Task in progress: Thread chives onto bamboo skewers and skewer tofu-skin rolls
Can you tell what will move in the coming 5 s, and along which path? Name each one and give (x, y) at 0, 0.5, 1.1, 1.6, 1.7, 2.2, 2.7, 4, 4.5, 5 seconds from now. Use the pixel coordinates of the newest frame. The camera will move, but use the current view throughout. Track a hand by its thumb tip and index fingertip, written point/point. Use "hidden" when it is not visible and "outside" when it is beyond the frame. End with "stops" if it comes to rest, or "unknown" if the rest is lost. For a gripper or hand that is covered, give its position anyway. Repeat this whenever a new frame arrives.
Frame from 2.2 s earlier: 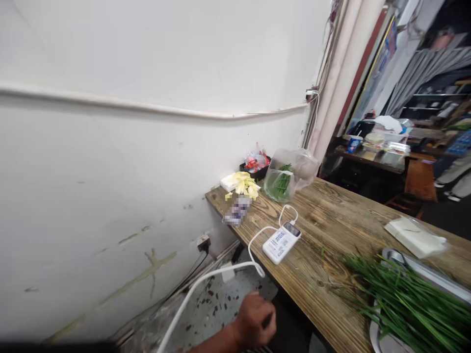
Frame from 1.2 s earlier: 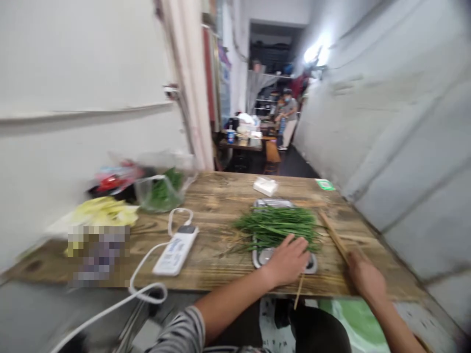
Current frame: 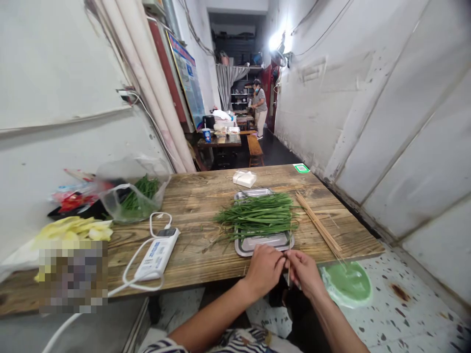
bamboo skewer: (289, 272) (293, 270) (308, 287) (306, 284) (306, 284) (305, 281) (302, 279) (298, 269) (302, 282) (300, 275)
small bunch of green chives: hidden (276, 239) (283, 249) (270, 236) (260, 240) (271, 244) (274, 245) (262, 251) (261, 251) (265, 248)
left hand: (282, 257)/(283, 260) (289, 241)/(292, 240) (277, 254)/(276, 245) (248, 254)/(243, 256) (240, 261)/(234, 260) (282, 236)/(284, 237) (291, 234)/(285, 240) (252, 183)/(254, 184) (227, 208)/(229, 201) (277, 211)/(277, 212)
right hand: (286, 250)/(286, 259) (288, 272)/(288, 264) (296, 265)/(298, 258) unknown

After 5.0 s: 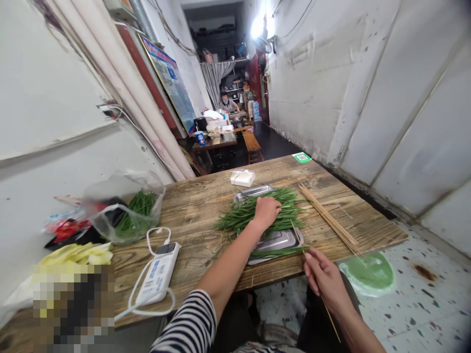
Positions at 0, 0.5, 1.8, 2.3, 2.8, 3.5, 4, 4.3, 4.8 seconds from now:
bamboo skewer: (315, 279) (310, 272) (313, 273) (312, 273) (313, 273) (311, 261) (312, 264) (312, 264) (311, 267)
left hand: (281, 209)/(281, 211) (282, 213)/(285, 216) (284, 217)/(288, 220) (285, 218)/(289, 219) (286, 219)/(290, 219) (282, 222)/(283, 224) (281, 227)/(281, 227) (282, 225)/(282, 229) (277, 217)/(282, 217)
right hand: (306, 253)/(303, 248) (302, 247)/(299, 245) (301, 246)/(296, 246) (300, 246)/(297, 248) (301, 246)/(297, 246) (303, 239)/(299, 238) (301, 240)/(297, 239) (300, 242)/(297, 240) (297, 246)/(295, 246)

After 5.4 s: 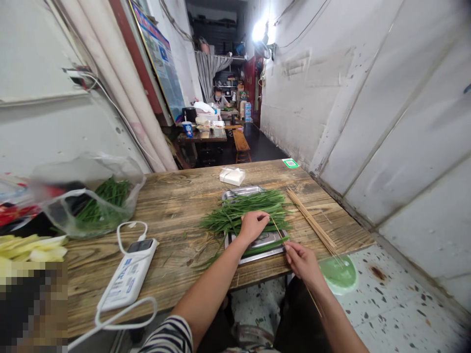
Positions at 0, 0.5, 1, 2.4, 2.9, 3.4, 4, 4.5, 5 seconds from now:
bamboo skewer: (297, 267) (296, 266) (297, 265) (316, 273) (310, 272) (297, 253) (296, 259) stops
small bunch of green chives: (258, 251) (257, 250) (260, 249) (276, 255) (272, 252) (262, 245) (260, 249) stops
left hand: (268, 217)/(271, 218) (268, 218)/(271, 218) (280, 235)/(283, 234) (282, 236)/(285, 235) (277, 224)/(280, 224) (271, 209)/(275, 212) (268, 213)/(272, 213) stops
right hand: (285, 245)/(281, 247) (285, 245)/(281, 246) (287, 241)/(282, 241) (310, 254)/(307, 249) (304, 248)/(300, 246) (290, 235)/(286, 232) (288, 241)/(283, 239) stops

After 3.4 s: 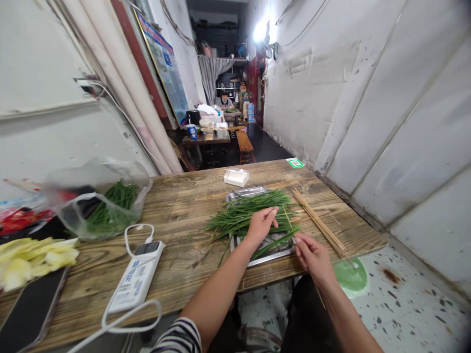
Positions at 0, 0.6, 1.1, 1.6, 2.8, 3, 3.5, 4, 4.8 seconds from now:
bamboo skewer: (304, 257) (303, 263) (302, 263) (302, 263) (315, 268) (309, 265) (304, 259) stops
small bunch of green chives: (267, 248) (265, 252) (265, 252) (265, 252) (278, 250) (270, 251) (267, 251) stops
left hand: (276, 211)/(280, 214) (273, 215)/(277, 215) (275, 215)/(278, 216) (275, 215)/(277, 214) (287, 235)/(288, 238) (280, 220)/(281, 218) (280, 219)/(280, 215) stops
right hand: (296, 238)/(292, 235) (294, 244)/(289, 241) (293, 244)/(287, 242) (292, 244)/(287, 243) (308, 248)/(304, 244) (301, 245)/(296, 243) (295, 244)/(289, 242) (294, 246)/(288, 245) (294, 246)/(289, 246)

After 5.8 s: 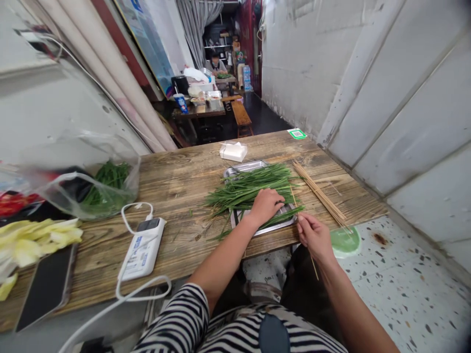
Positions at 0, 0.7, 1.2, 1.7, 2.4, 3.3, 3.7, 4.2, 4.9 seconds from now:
left hand: (284, 204)/(283, 204) (287, 205)/(284, 205) (278, 192)/(282, 191) (278, 187)/(281, 186) (279, 189)/(283, 190) (278, 191)/(283, 189) (278, 191)/(284, 195) (288, 207)/(294, 207) (282, 198)/(285, 196)

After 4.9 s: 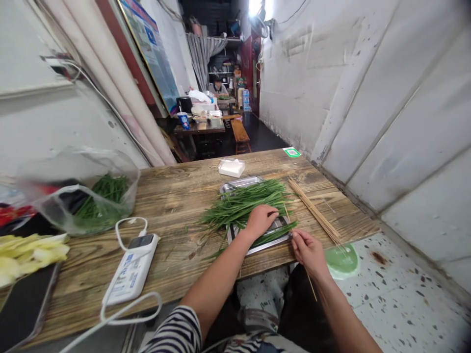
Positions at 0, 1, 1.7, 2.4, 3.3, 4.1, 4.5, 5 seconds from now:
left hand: (278, 214)/(280, 213) (274, 206)/(278, 203) (273, 207)/(278, 204) (280, 216)/(285, 217) (274, 207)/(277, 204) stops

